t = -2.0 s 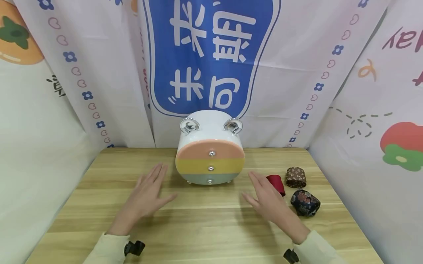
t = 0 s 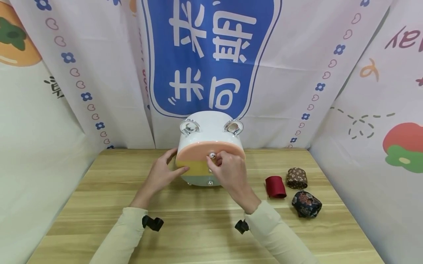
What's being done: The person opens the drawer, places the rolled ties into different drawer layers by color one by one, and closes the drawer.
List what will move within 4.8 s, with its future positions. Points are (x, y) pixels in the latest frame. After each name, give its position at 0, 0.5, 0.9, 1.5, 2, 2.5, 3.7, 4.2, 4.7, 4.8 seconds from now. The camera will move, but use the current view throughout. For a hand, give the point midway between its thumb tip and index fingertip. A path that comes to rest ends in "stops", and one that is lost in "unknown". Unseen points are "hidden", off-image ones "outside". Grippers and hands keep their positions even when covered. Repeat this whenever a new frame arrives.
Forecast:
pink drawer with silver knob: (210, 151) (211, 150) (210, 151) (210, 154) (210, 158) (211, 162) (212, 169) (212, 172) stops
right hand: (205, 160) (206, 161) (206, 161) (206, 167) (207, 172) (208, 176) (208, 186) (209, 189) stops

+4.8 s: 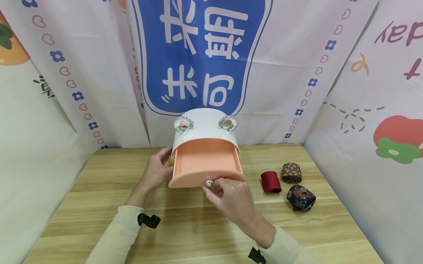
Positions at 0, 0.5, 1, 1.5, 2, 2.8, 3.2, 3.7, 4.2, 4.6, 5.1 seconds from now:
rolled red tie: (271, 182) (271, 182) (271, 182) (271, 182) (271, 182) (270, 180) (269, 180) (268, 180) (267, 178) (268, 175) (274, 173)
right hand: (203, 188) (213, 198) (235, 205) (257, 193) (265, 184) (264, 184) (263, 185) (262, 186) (263, 182) (264, 177) (269, 173)

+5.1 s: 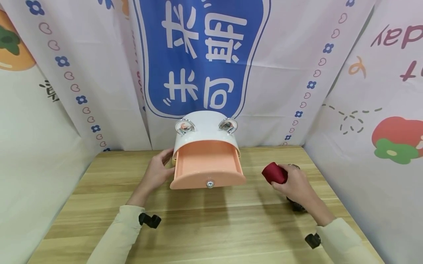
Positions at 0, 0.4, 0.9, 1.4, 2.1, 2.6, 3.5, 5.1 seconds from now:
rolled red tie: (274, 174) (273, 167) (267, 160) (261, 150) (242, 141) (232, 141) (223, 145) (207, 158)
right hand: (270, 174) (268, 167) (260, 160) (255, 150) (236, 142) (226, 141) (217, 146) (199, 159)

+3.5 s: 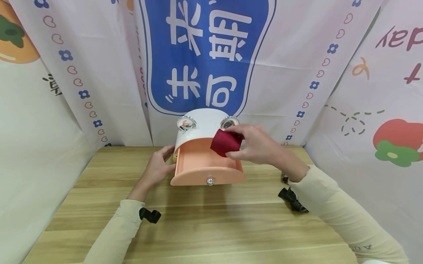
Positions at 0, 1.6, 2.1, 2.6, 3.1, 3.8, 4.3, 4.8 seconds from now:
rolled red tie: (225, 143) (206, 156) stops
right hand: (219, 144) (201, 157) (201, 159) (207, 153) (214, 155) (211, 181) (210, 188) (210, 190)

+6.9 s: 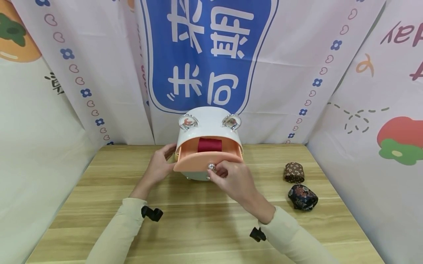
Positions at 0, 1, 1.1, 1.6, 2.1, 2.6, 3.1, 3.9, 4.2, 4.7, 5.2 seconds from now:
pink drawer with silver knob: (209, 158) (209, 153) (209, 152) (209, 150) (209, 147) stops
left hand: (175, 151) (176, 152) (176, 152) (178, 152) (178, 152) (178, 152) (178, 152) (175, 144) (177, 141) (178, 141) unknown
right hand: (206, 172) (205, 165) (205, 164) (205, 161) (205, 158) (205, 155) (205, 155) (209, 168) (208, 170) (206, 171) (204, 171)

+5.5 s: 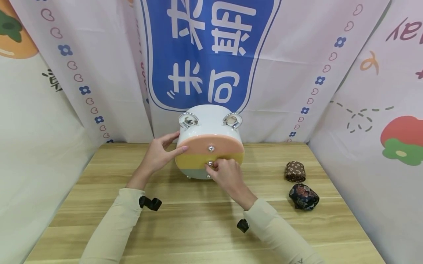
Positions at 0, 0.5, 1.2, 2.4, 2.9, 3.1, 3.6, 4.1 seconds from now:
yellow drawer with silver knob: (209, 161) (209, 161) (212, 164) (214, 170) (215, 175) (215, 177) (216, 181) (216, 185)
right hand: (205, 170) (205, 170) (206, 173) (206, 181) (207, 186) (207, 188) (207, 193) (208, 199)

